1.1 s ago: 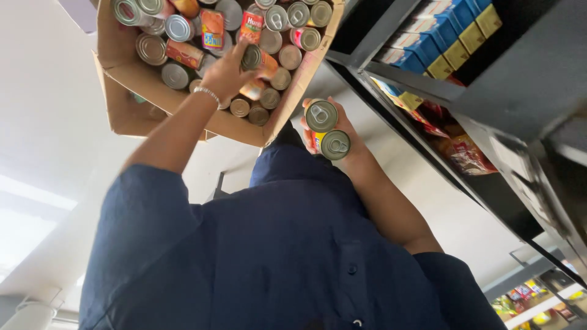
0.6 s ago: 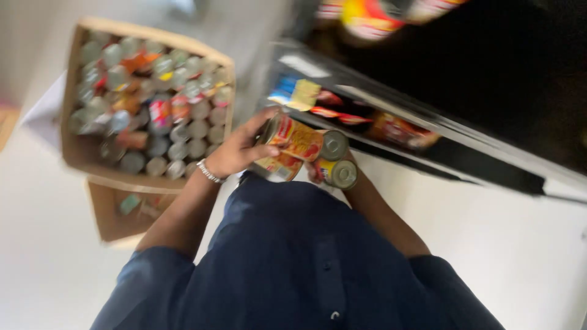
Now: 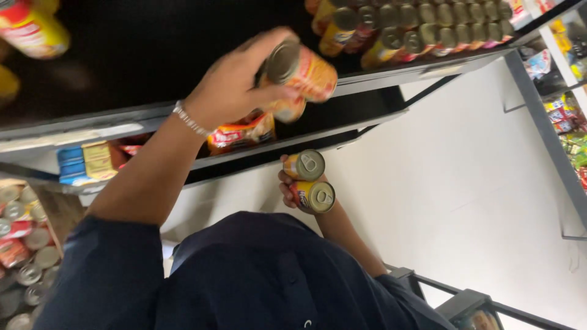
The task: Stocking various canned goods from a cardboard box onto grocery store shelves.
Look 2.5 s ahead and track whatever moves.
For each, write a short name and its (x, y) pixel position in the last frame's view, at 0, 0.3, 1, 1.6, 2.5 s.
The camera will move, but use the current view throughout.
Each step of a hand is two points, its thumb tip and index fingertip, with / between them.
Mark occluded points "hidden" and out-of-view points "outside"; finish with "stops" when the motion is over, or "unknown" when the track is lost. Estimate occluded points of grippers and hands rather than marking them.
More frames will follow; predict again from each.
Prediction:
pair of orange-labeled cans: (297, 81) (359, 35) (349, 33) stops
pair of yellow pull-tab cans: (311, 182) (345, 176) (344, 151) (316, 60) (295, 12)
left hand: (291, 97)/(288, 34) (363, 57)/(373, 5) (356, 53)/outside (340, 103)/(334, 44) (305, 44)/outside
right hand: (307, 160)/(283, 160) (345, 151)/(322, 151) (348, 131)/(325, 136) (340, 59)/(310, 50) (307, 60)/(311, 65)

